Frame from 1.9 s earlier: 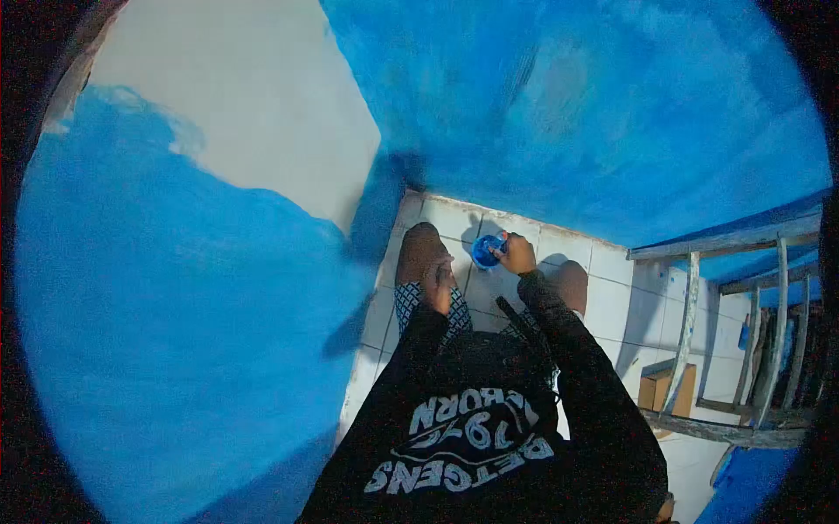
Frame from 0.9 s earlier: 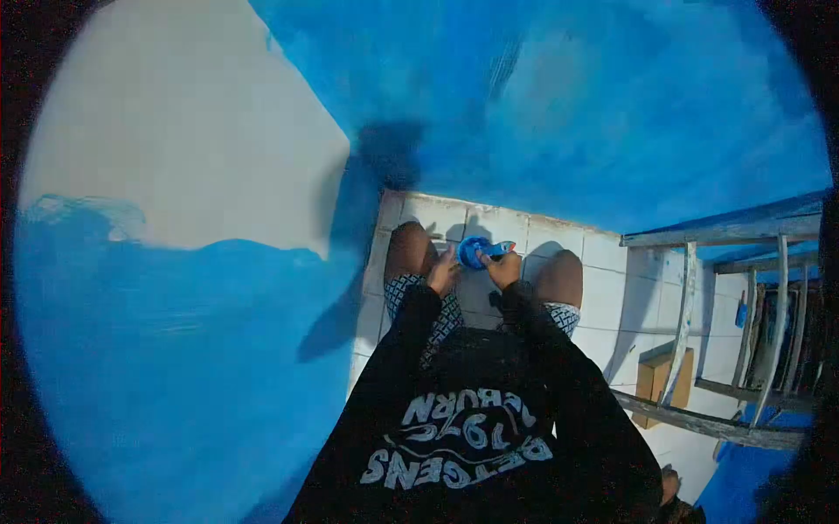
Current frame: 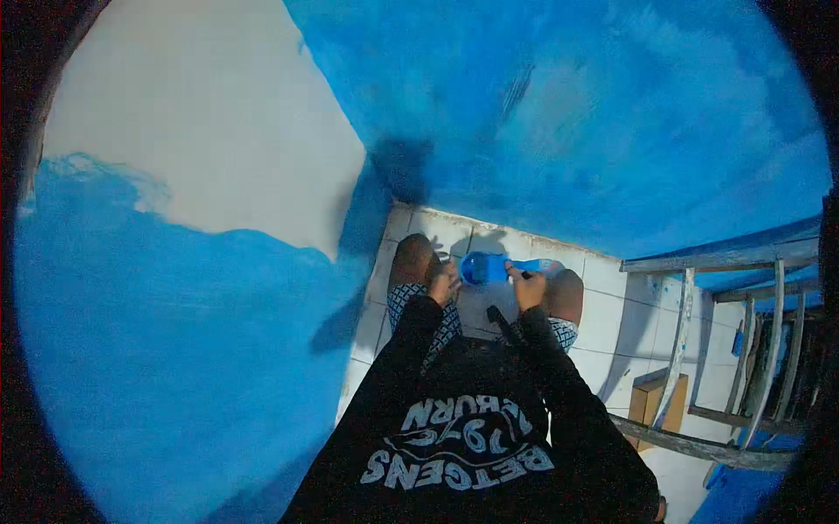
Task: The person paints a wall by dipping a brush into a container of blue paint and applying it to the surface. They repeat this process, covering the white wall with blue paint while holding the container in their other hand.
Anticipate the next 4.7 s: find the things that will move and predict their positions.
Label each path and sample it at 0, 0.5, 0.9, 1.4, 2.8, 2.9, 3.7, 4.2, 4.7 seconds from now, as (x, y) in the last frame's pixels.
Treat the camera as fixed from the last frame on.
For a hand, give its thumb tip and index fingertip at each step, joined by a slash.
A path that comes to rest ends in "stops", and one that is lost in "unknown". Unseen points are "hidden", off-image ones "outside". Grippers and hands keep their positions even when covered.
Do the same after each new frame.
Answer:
blue paintbrush with red-tipped handle: (509, 267) (510, 267) (541, 232) (565, 148) (547, 83) (558, 54) (489, 188) (609, 20) (619, 119)
right hand: (506, 265)/(511, 273) (510, 264)/(513, 276) (539, 235)/(543, 246) (541, 151)/(552, 139) (553, 100)/(539, 54) (558, 75)/(547, 27) (498, 201)/(490, 178) (602, 28)/(594, 1) (594, 102)/(596, 88)

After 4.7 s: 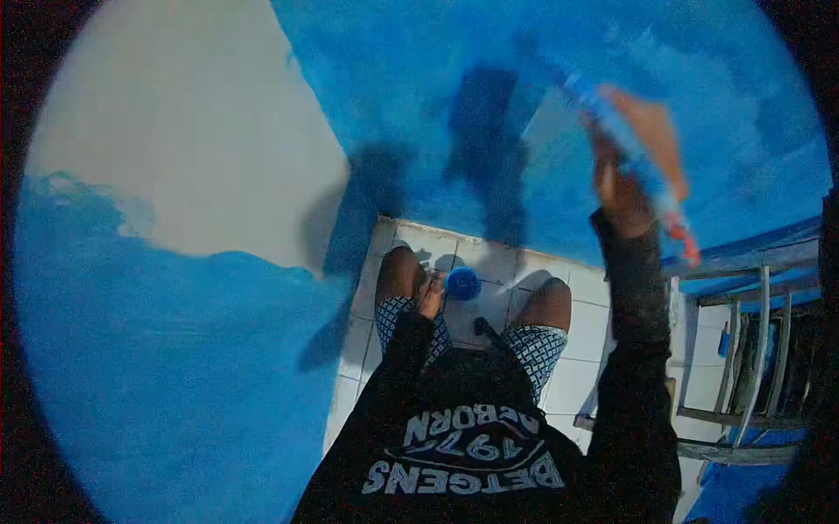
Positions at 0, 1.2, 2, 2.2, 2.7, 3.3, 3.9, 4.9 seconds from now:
blue paintbrush with red-tipped handle: (613, 136) (531, 75) (487, 218) (510, 190) (696, 91) (510, 262) (470, 283) (483, 291)
right hand: (590, 120)/(594, 107) (546, 91)/(527, 48) (498, 226)/(491, 203) (517, 201)/(513, 174) (670, 64)/(679, 53) (514, 257)/(512, 275) (464, 288)/(475, 280) (482, 296)/(484, 280)

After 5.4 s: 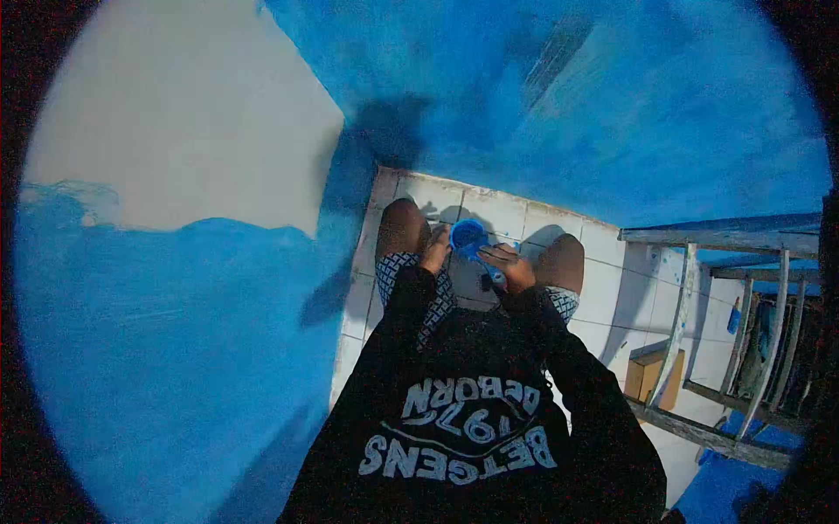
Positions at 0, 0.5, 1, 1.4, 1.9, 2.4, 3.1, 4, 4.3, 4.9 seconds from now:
blue paintbrush with red-tipped handle: (482, 259) (479, 245) (489, 235) (529, 204) (547, 128) (643, 72) (547, 140) (494, 166) (533, 124) (556, 170)
right hand: (496, 271)/(479, 254) (487, 261)/(475, 236) (483, 242)/(494, 244) (524, 210)/(535, 191) (548, 141)/(550, 110) (651, 71)/(651, 24) (549, 158)/(550, 123) (506, 178)/(498, 155) (538, 136)/(537, 102) (565, 184)/(561, 157)

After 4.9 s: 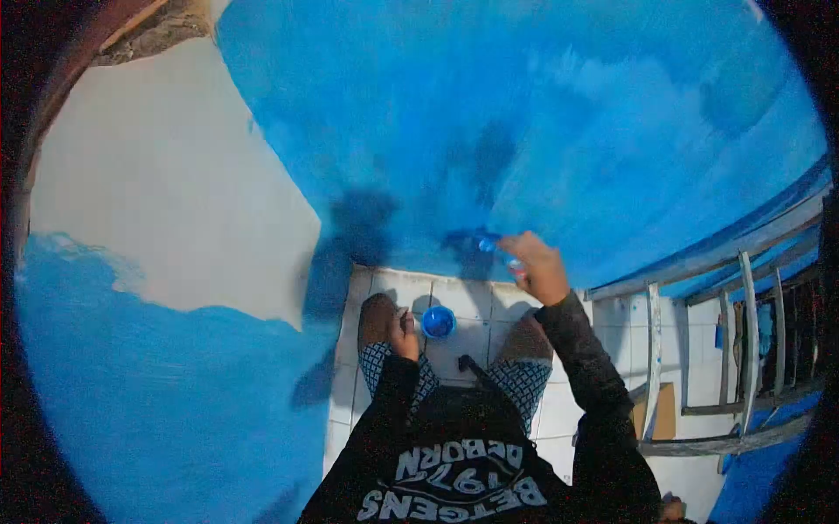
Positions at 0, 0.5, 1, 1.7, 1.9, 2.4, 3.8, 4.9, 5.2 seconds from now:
blue paintbrush with red-tipped handle: (502, 254) (573, 169) (493, 276) (539, 219) (515, 254) (549, 217) (577, 194) (420, 261) (414, 260)
right hand: (512, 264)/(504, 243) (577, 179)/(575, 155) (504, 288)/(491, 267) (544, 241)/(544, 212) (526, 273)/(524, 242) (547, 229)/(551, 194) (542, 193)/(555, 168) (429, 271)/(421, 252) (429, 276)/(418, 251)

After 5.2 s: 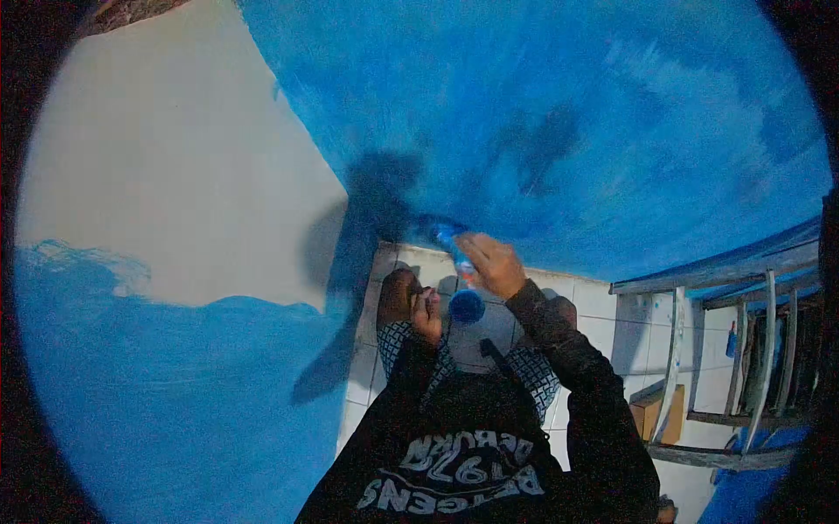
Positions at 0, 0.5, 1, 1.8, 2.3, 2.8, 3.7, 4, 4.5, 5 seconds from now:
blue paintbrush with red-tipped handle: (452, 245) (446, 232) (425, 228) (527, 237) (633, 232) (627, 196) (672, 188) (726, 76) (698, 23) outside
left hand: (436, 297)/(431, 290) (437, 298)/(431, 290) (438, 298)/(434, 292) (432, 296)/(431, 290) (430, 294)/(427, 287) (431, 293)/(429, 288) (431, 291)/(428, 286) (431, 295)/(426, 289) (441, 316)/(439, 310) (460, 350)/(459, 340)
right hand: (467, 263)/(458, 236) (456, 243)/(448, 218) (433, 237)/(423, 221) (535, 255)/(531, 229) (628, 234)/(637, 214) (629, 203)/(629, 179) (673, 199)/(678, 159) (718, 88)/(721, 65) (697, 37)/(709, 11) (685, 3)/outside

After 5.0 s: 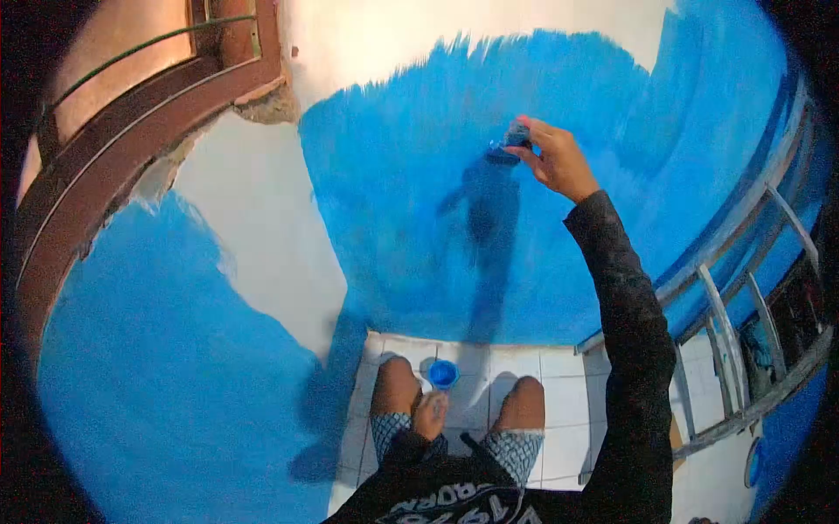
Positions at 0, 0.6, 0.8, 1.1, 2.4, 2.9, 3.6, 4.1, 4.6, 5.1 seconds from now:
blue paintbrush with red-tipped handle: (513, 141) (522, 123) (535, 107) (537, 200) (483, 371) (540, 331) hidden hidden hidden hidden
small cup of blue paint: (443, 375) (443, 375) (443, 375) (443, 375) (445, 370) (466, 355) outside hidden outside outside
left hand: (444, 399)/(442, 393) (450, 417)/(448, 411) (453, 415)/(454, 411) (458, 419)/(457, 410) (455, 384)/(432, 350) (476, 372)/(442, 333) unknown
right hand: (513, 145)/(512, 134) (517, 143)/(519, 126) (532, 118)/(536, 105) (526, 202)/(535, 196) (499, 371)/(491, 377) (556, 330)/(542, 328) unknown

